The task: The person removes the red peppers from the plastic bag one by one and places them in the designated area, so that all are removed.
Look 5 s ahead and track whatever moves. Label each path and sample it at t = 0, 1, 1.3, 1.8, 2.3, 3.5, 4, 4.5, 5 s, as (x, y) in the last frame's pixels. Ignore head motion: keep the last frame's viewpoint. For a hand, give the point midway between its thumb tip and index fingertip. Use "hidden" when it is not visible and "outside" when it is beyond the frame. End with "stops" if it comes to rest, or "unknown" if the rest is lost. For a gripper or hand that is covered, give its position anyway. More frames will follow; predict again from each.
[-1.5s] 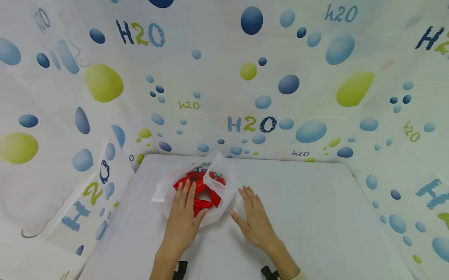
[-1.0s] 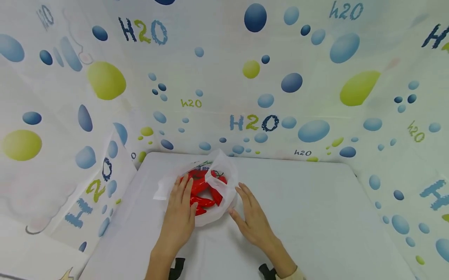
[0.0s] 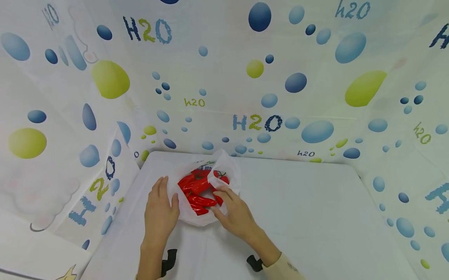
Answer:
red chili pepper: (196, 208) (196, 208) (195, 205) (194, 205) (194, 206) (198, 199) (201, 194) (206, 193) (215, 186)
right hand: (207, 202) (200, 208) (198, 210) (195, 212) (194, 215) (203, 207) (207, 204) (210, 203) (217, 197)

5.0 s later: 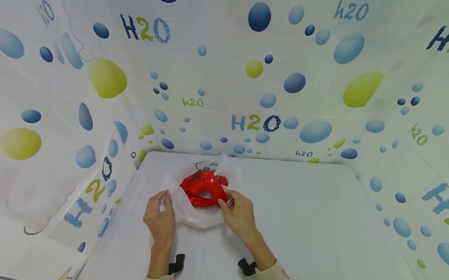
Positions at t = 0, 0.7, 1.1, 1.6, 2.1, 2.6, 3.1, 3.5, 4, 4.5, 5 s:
red chili pepper: (215, 187) (238, 177) (247, 175) (258, 175) (267, 176) (273, 178) (274, 182) stops
right hand: (216, 198) (237, 189) (245, 187) (254, 186) (262, 188) (268, 190) (269, 192) (269, 192) (270, 193) (273, 186) (258, 180)

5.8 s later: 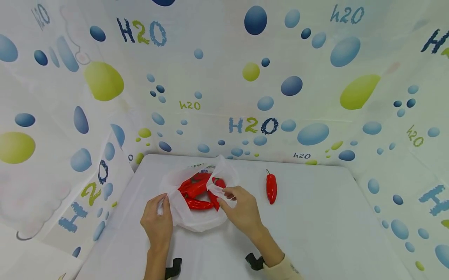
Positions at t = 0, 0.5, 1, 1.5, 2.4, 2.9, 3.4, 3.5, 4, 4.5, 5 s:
right hand: (215, 196) (206, 204) (202, 209) (202, 211) (201, 210) (199, 216) (199, 215) (198, 215) (198, 214) (200, 210) (201, 211)

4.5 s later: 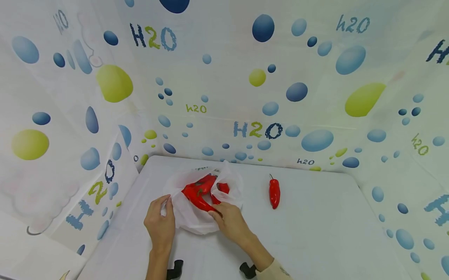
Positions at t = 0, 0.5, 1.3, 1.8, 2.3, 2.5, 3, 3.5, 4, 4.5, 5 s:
red chili pepper: (197, 200) (198, 199) (210, 197) (222, 188) (231, 183) (235, 182) (243, 181) (251, 182) (258, 185) (264, 188) (266, 190)
right hand: (203, 212) (204, 213) (214, 209) (224, 202) (232, 197) (236, 196) (243, 193) (249, 195) (255, 196) (260, 199) (261, 203)

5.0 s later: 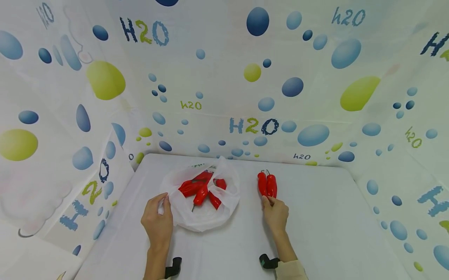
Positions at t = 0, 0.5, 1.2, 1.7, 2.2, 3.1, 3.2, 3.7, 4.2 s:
right hand: (257, 199) (259, 199) (260, 205) (258, 204) (256, 198) (235, 192) (232, 192) (217, 196) (203, 204)

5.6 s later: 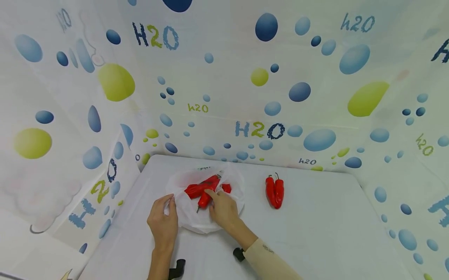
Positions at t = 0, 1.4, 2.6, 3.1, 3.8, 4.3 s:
red chili pepper: (205, 200) (207, 202) (212, 195) (215, 192) (224, 184) (234, 179)
right hand: (203, 198) (205, 198) (210, 194) (212, 192) (221, 186) (232, 184)

